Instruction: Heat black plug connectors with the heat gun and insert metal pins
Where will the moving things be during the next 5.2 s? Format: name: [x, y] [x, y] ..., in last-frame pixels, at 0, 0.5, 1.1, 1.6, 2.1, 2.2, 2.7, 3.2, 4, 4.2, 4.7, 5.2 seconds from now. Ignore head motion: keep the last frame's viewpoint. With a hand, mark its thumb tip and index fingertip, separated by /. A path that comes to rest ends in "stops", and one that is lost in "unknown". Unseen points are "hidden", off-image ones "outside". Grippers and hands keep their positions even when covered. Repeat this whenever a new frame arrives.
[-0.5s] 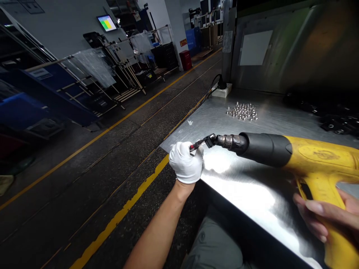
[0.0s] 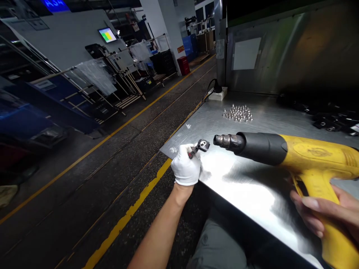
yellow heat gun: [304, 162] [302, 163] [303, 162] [302, 162] [302, 162] [302, 162] [302, 162] [294, 162] [204, 134] [192, 131] stops
black plug connector: [204, 145] [204, 141] [207, 141] [207, 141] [206, 141] [206, 141] [205, 142] [192, 135] [163, 154] [216, 151] [286, 168] [282, 171]
red and black pliers: [193, 152] [197, 148] [198, 149] [199, 149] [198, 149] [198, 149] [197, 150] [188, 147] [160, 174] [203, 169] [266, 168] [266, 168]
thin bent metal rod: hidden hidden hidden hidden hidden hidden hidden hidden [340, 194] [340, 194] outside outside
left hand: [193, 151]/[192, 148] [194, 152]/[196, 143] [195, 153]/[199, 145] [195, 153]/[199, 146] [195, 152]/[198, 146] [195, 154]/[198, 146] [195, 154]/[197, 147] [190, 143]/[191, 143] [169, 173]/[175, 176] [210, 172]/[210, 173] [275, 174]/[258, 169] [278, 177]/[258, 168]
right hand: [300, 198]/[295, 202] [299, 200]/[298, 204] [301, 200]/[299, 204] [300, 200]/[296, 200] [300, 200]/[296, 201] [299, 199]/[296, 201] [299, 199]/[297, 200] [286, 183]/[285, 191] unknown

